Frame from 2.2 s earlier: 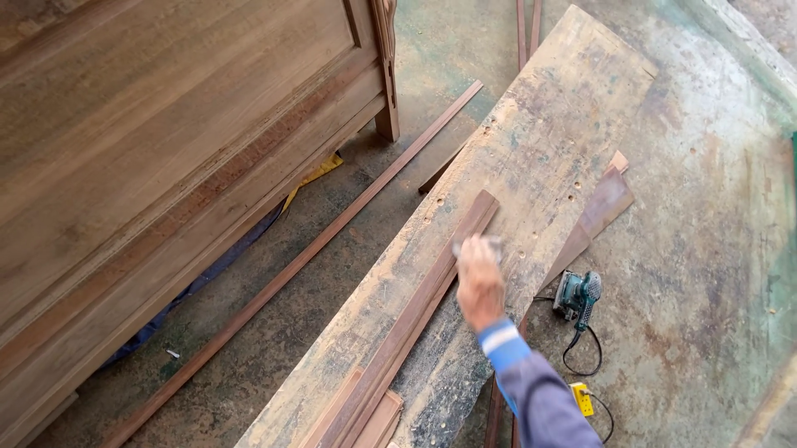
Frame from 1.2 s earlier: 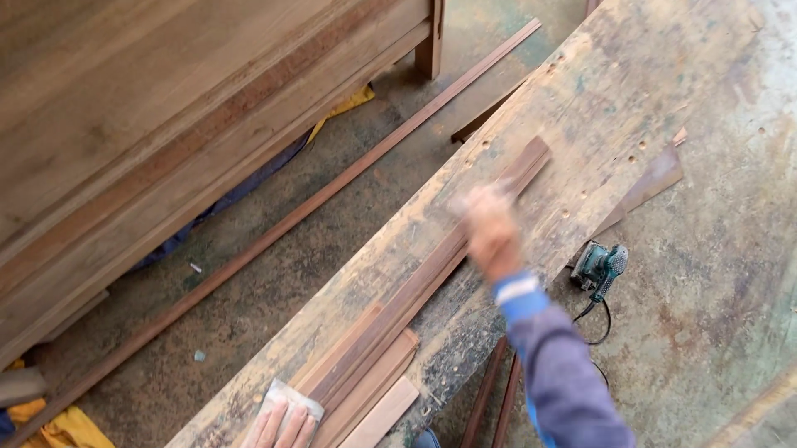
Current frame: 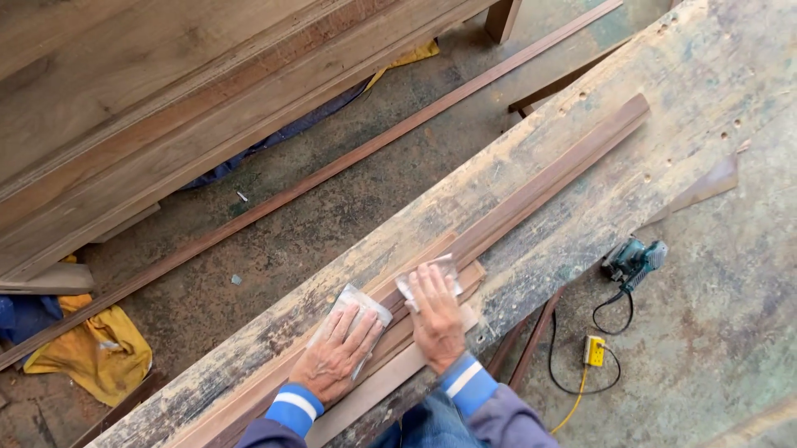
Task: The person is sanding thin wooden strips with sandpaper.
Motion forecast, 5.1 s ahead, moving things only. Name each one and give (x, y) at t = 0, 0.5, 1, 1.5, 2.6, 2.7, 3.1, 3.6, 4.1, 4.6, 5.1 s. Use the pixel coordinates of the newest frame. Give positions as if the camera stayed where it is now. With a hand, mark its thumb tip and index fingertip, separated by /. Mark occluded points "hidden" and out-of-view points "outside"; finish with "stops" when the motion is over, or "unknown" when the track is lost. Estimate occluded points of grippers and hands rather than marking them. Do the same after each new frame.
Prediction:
long dark wooden strip: (455, 255) (403, 295) (386, 302) (386, 294) (389, 291) (386, 292) (402, 281) (438, 268) (450, 247) (354, 328) (296, 371)
small folded sandpaper: (427, 277) (323, 362) (344, 343) (400, 308) (378, 321) (373, 327) (351, 341) (539, 176) (531, 178) (520, 169) (515, 164)
larger grey sandpaper: (355, 321) (264, 381) (265, 379) (266, 373) (265, 373) (267, 372) (267, 378) (282, 370) (419, 263) (475, 223) (353, 327)
left hand: (360, 356)/(379, 319) (262, 420)/(288, 389) (264, 420)/(287, 386) (266, 409)/(287, 382) (265, 415)/(285, 383) (264, 417)/(285, 382) (269, 415)/(283, 385) (291, 409)/(302, 384) (425, 293)/(446, 263) (487, 253)/(492, 219) (385, 339)/(360, 313)
right hand: (416, 300)/(413, 274) (314, 387)/(300, 366) (351, 338)/(342, 321) (397, 316)/(378, 309) (370, 333)/(361, 317) (374, 330)/(361, 316) (360, 343)/(341, 331) (527, 192)/(530, 172) (517, 196)/(519, 173) stops

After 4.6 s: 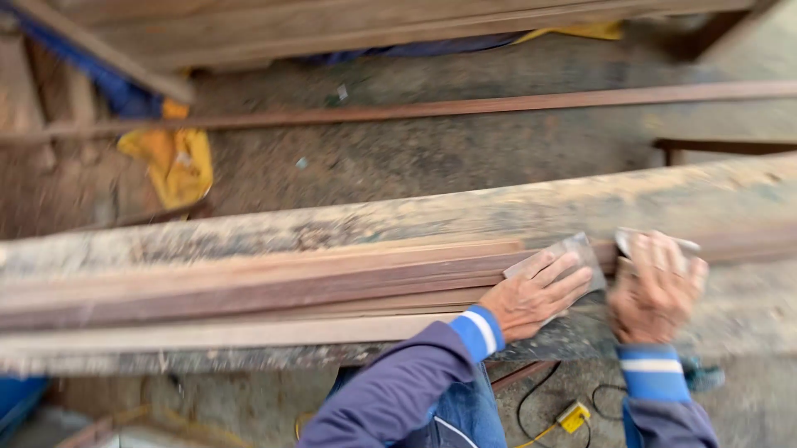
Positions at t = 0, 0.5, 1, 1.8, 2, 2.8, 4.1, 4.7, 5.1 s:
long dark wooden strip: (386, 283) (321, 283) (306, 288) (566, 285) (571, 276) (571, 268) (557, 275) (569, 278) (566, 279)
small folded sandpaper: (650, 246) (648, 238) (639, 233) (714, 290) (700, 288) (717, 293) (685, 275) outside (785, 251)
larger grey sandpaper: (560, 269) (386, 284) (224, 308) (466, 295) (460, 287) (443, 275) (444, 281) (448, 281) (454, 285)
left hand: (552, 304)/(581, 277) (406, 312)/(399, 276) (274, 308)/(233, 292) (447, 338)/(482, 318) (448, 327)/(477, 307) (434, 290)/(456, 292) (437, 295)/(456, 296) (437, 308)/(458, 300) (443, 312)/(465, 306)
right hand: (631, 264)/(639, 246) (631, 267)/(636, 249) (626, 263)/(629, 245) (688, 277)/(703, 272) (686, 262)/(685, 262) (712, 274)/(720, 275) (669, 259)/(659, 253) (765, 265)/(770, 245) (738, 250)/(742, 228)

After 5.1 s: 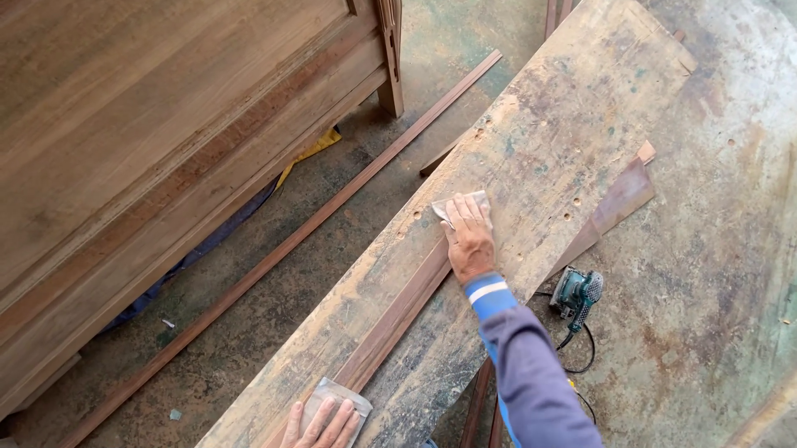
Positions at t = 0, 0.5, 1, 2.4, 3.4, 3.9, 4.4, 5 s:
long dark wooden strip: (389, 331) (385, 337) (378, 341) (444, 264) (408, 317) (432, 284) (441, 260) (427, 277)
small folded sandpaper: (461, 208) (444, 245) (409, 286) (487, 203) (488, 201) (487, 196) (489, 179) (488, 182)
larger grey sandpaper: (335, 408) (335, 410) (333, 410) (427, 294) (359, 387) (405, 321) (425, 292) (406, 312)
left hand: (347, 439)/(355, 416) (350, 447)/(357, 416) outside/(356, 419) (449, 324)/(453, 287) (372, 434)/(387, 391) (414, 361)/(422, 323) (435, 330)/(445, 293) (411, 348)/(429, 313)
right hand: (442, 228)/(434, 213) (433, 252)/(419, 237) (401, 304)/(396, 286) (470, 216)/(477, 194) (474, 214)/(479, 192) (475, 213)/(476, 192) (477, 196)/(477, 177) (476, 197)/(477, 178)

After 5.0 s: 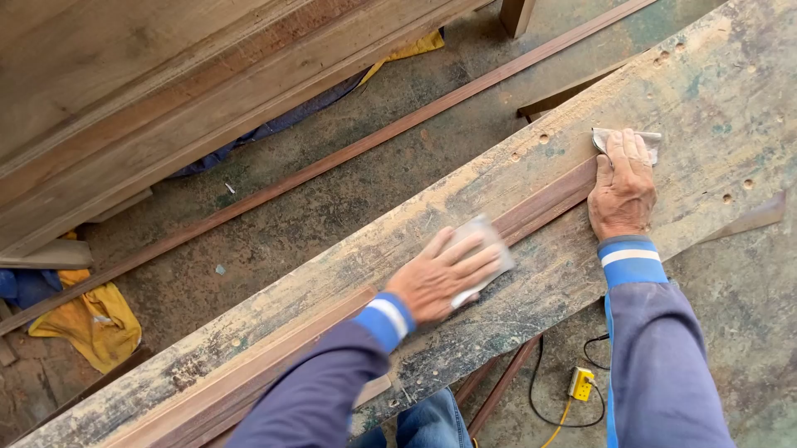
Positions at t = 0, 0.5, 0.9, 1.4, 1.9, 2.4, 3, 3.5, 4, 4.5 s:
long dark wooden strip: (511, 227) (375, 320) (342, 330) (329, 337) (327, 337) (321, 335) (387, 302) (445, 262) (472, 244) (302, 355)
small folded sandpaper: (625, 144) (587, 187) (492, 228) (459, 246) (469, 255) (379, 301) (538, 201) (536, 199) (541, 193) (522, 209)
larger grey sandpaper: (476, 254) (286, 372) (276, 371) (275, 372) (275, 370) (279, 368) (275, 362) (395, 291) (422, 252) (213, 407)
left hand: (468, 289)/(500, 263) (254, 414)/(308, 380) (241, 427)/(297, 379) (244, 420)/(300, 379) (254, 410)/(294, 377) (245, 410)/(297, 374) (276, 396)/(288, 383) (398, 334)/(422, 297) (414, 295)/(443, 254) outside/(230, 415)
right hand: (601, 157)/(613, 136) (563, 191)/(559, 167) (477, 234)/(457, 219) (417, 266)/(403, 256) (446, 262)/(445, 236) (368, 309)/(356, 287) (517, 213)/(531, 192) (511, 212)/(526, 191) (517, 205)/(531, 184) (499, 212)/(496, 202)

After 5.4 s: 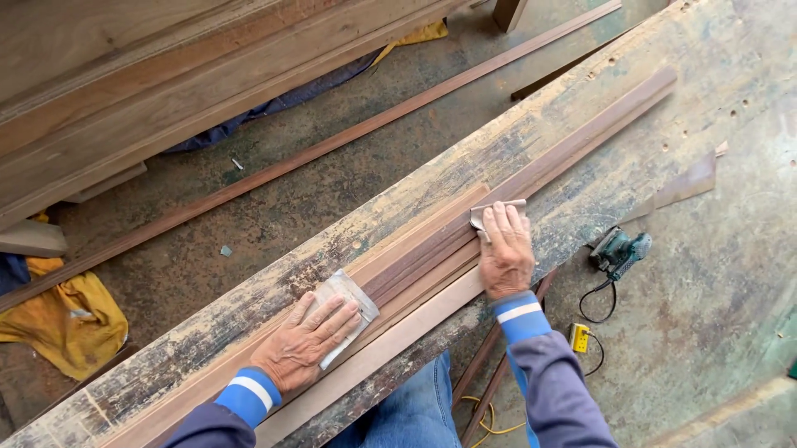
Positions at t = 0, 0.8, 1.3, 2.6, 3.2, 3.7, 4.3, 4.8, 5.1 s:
long dark wooden strip: (405, 274) (412, 261) (398, 263) (394, 281) (340, 320) (327, 331) (333, 326) (332, 321) (324, 327)
small folded sandpaper: (497, 215) (476, 234) (420, 270) (494, 222) (392, 297) (381, 308) (384, 302) (450, 261) (364, 322)
larger grey sandpaper: (339, 314) (340, 310) (337, 311) (342, 312) (248, 384) (241, 389) (242, 389) (235, 392) (241, 386)
left hand: (321, 348)/(359, 317) (321, 346)/(358, 312) (324, 350)/(356, 315) (324, 351)/(360, 316) (220, 431)/(268, 388) (217, 437)/(263, 393) (212, 439)/(263, 394) (226, 430)/(254, 397) (220, 430)/(264, 390)
right hand: (473, 228)/(477, 215) (452, 251)/(446, 235) (422, 267)/(409, 261) (478, 233)/(472, 221) (389, 312)/(377, 294) (372, 324)/(363, 303) (388, 313)/(357, 309) (425, 281)/(410, 274) (359, 335)/(350, 319)

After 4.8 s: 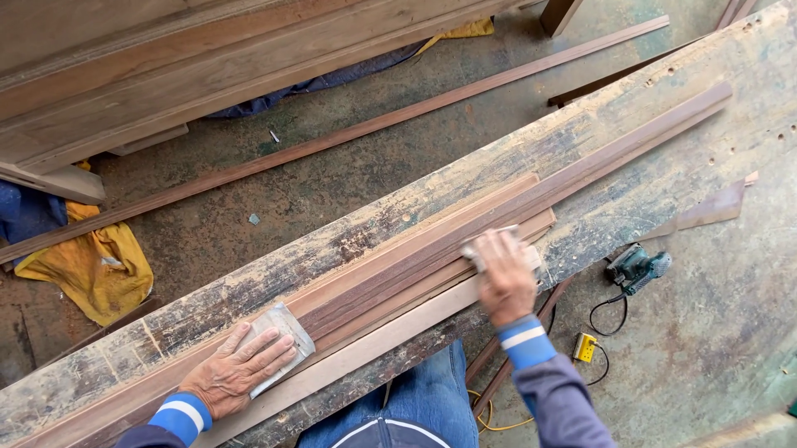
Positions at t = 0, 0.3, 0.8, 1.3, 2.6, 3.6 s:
long dark wooden strip: (374, 290) (364, 296) (376, 296) (360, 306) (432, 258) (563, 190)
small folded sandpaper: (492, 246) (407, 292) (414, 273) (404, 283) (577, 178) (600, 172)
larger grey sandpaper: (276, 345) (276, 343) (269, 353) (268, 352) (289, 342) (529, 209)
left hand: (264, 380)/(295, 351) (253, 382)/(297, 350) (267, 396)/(284, 362) (244, 386)/(286, 358) (287, 386)/(307, 355) (516, 239)/(547, 214)
right hand: (465, 263)/(452, 254) (401, 304)/(395, 287) (413, 281)/(389, 270) (408, 300)/(381, 287) (559, 188)/(566, 172) (585, 184)/(589, 166)

